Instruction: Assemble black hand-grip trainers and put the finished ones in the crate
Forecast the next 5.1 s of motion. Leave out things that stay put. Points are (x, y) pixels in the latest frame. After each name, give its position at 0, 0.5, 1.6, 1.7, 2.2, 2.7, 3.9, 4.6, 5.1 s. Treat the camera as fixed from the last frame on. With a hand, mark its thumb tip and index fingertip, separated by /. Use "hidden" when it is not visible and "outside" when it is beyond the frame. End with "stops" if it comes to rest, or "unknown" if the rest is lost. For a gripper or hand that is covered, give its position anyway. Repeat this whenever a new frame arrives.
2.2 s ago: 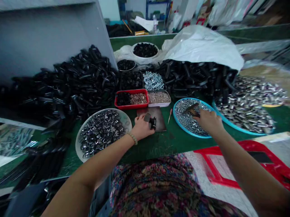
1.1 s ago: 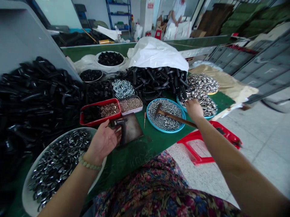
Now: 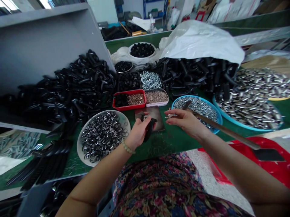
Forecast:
black grip handle with adjuster: (150, 127) (145, 123) (139, 121) (141, 124) (146, 136) (144, 139) (147, 138) (142, 120) (144, 125)
black plain grip handle: hidden hidden (167, 75) (169, 87) (163, 127) (172, 149) (157, 148) (145, 116) (145, 116)
shiny metal spring: (170, 116) (151, 120) (133, 110) (135, 111) (147, 121) (152, 125) (155, 125) (155, 120) (154, 120)
left hand: (150, 116)/(147, 114) (153, 125)/(148, 112) (137, 112)/(138, 115) (138, 113)/(139, 117) (150, 124)/(149, 125) (152, 130)/(147, 130) (156, 130)/(150, 132) (149, 129)/(149, 131) (134, 99)/(134, 99)
right hand: (168, 119)/(165, 114) (152, 119)/(154, 117) (166, 71)/(168, 66) (166, 81)/(170, 76) (163, 117)/(160, 118) (153, 122)/(159, 131) (160, 124)/(160, 134) (139, 98)/(140, 98) (150, 104)/(148, 105)

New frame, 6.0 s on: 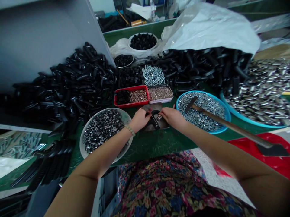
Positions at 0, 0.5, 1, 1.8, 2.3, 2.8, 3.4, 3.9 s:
wooden-handled hammer: (217, 120) (217, 120) (185, 108) (194, 104) (200, 99) stops
black plain grip handle: (154, 113) (154, 113) (154, 112) (152, 113) (159, 125) stops
shiny metal spring: (159, 117) (159, 116) (159, 116) (159, 117) (154, 113) stops
left hand: (150, 115)/(152, 112) (153, 118)/(152, 118) (150, 125)/(152, 116) (149, 124)/(154, 117) (151, 114)/(147, 115) (156, 88)/(156, 90) (154, 116)/(153, 115) (152, 119)/(153, 118)
right hand: (160, 114)/(161, 115) (164, 115)/(164, 112) (184, 114)/(182, 108) (194, 110)/(194, 104) (160, 93)/(161, 92) (161, 92)/(161, 92) (161, 89)/(161, 90) (157, 109)/(156, 110)

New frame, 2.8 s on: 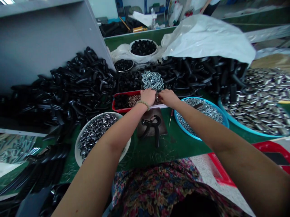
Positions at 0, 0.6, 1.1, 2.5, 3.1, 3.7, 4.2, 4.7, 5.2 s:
wooden-handled hammer: (198, 106) (198, 106) (198, 106) (198, 106) (167, 114) (170, 109) (156, 122) (181, 118) (180, 120)
left hand: (155, 93)/(155, 95) (152, 122)/(151, 120) (150, 125)/(151, 123) (150, 131)/(152, 125) (150, 131)/(152, 124) (150, 131)/(152, 124) (148, 99)/(147, 98) (156, 94)/(155, 95) (155, 121)/(154, 122)
right hand: (160, 98)/(159, 98) (160, 95)/(159, 95) (155, 115)/(154, 116) (164, 115)/(161, 112) (176, 123)/(172, 112) (170, 120)/(166, 108) (167, 131)/(162, 120) (183, 128)/(180, 117) (181, 129)/(178, 119)

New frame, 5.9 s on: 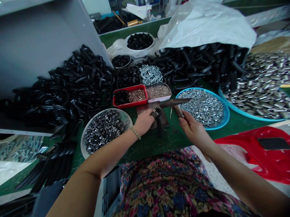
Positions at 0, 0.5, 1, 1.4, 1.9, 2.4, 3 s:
wooden-handled hammer: (178, 110) (173, 112) (194, 116) (210, 119) (215, 122) stops
black grip handle with adjuster: (154, 116) (149, 119) (149, 119) (149, 119) (157, 121) (159, 123) (158, 113)
black plain grip handle: (159, 124) (159, 124) (159, 124) (159, 123) (169, 121) (172, 127) (167, 118)
left hand: (155, 118)/(152, 118) (148, 129)/(148, 119) (140, 124)/(141, 119) (120, 98)/(123, 98) (127, 101)/(129, 99) (147, 118)/(146, 116) (140, 128)/(141, 125)
right hand: (180, 119)/(177, 111) (174, 123)/(169, 110) unknown

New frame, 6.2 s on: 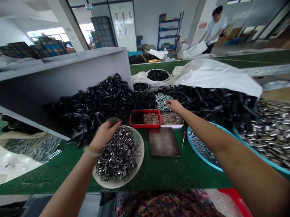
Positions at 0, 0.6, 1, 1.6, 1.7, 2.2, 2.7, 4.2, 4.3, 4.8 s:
silver bolt: hidden (167, 104) (168, 121) (175, 146) (174, 149) (167, 149) (169, 155) (183, 155) (183, 153) (179, 143)
small black knob: hidden hidden (164, 121) (171, 151) (172, 153) (167, 155) (172, 164) (188, 163) (189, 160) (187, 150)
small metal bracket: hidden hidden hidden hidden hidden hidden (143, 142) (182, 151) (181, 150) (177, 141)
left hand: (128, 117)/(128, 116) (151, 105)/(151, 104) (165, 121)/(165, 119) (171, 153)/(171, 146) (172, 155)/(173, 148) (167, 156)/(168, 151) (149, 144)/(147, 145) (185, 151)/(184, 150) (182, 150)/(183, 149) (173, 145)/(183, 141)
right hand: (167, 105)/(166, 106) (167, 104)/(166, 103) (168, 123)/(165, 120) (177, 146)/(176, 149) (177, 146)/(176, 151) (168, 157)/(167, 149) (175, 166)/(169, 163) (191, 165)/(185, 161) (190, 161)/(186, 157) (188, 153)/(186, 149)

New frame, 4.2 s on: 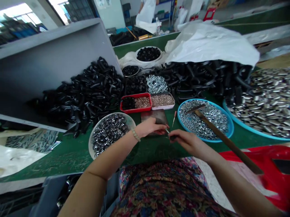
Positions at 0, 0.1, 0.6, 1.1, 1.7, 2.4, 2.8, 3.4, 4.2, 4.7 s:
silver bolt: (168, 131) (166, 130) (164, 121) (164, 121) (159, 125) (163, 129) hidden hidden hidden hidden
small black knob: (172, 137) (172, 135) (171, 127) (170, 126) (161, 132) (167, 135) (162, 138) (165, 137) hidden hidden
small metal bracket: (166, 128) (164, 127) (162, 120) (162, 120) (158, 123) (162, 127) hidden hidden hidden hidden
black slotted grip handle: hidden hidden hidden (73, 103) (133, 127) (152, 133) (154, 133) (153, 134) (147, 123) (155, 123)
left hand: (169, 128)/(169, 127) (165, 127)/(167, 126) (155, 124)/(164, 119) (89, 101)/(88, 101) (138, 114)/(138, 111) (163, 126)/(157, 120) (162, 139)/(159, 128) (163, 139)/(157, 124) (153, 129)/(151, 116) (156, 129)/(159, 123)
right hand: (174, 139)/(169, 136) (173, 136)/(169, 133) (171, 129)/(170, 126) (171, 126)/(169, 123) (166, 136)/(157, 132) (169, 137)/(164, 132) (168, 146)/(160, 144) (165, 139)/(160, 132) (148, 108)/(148, 107) (143, 99)/(143, 99)

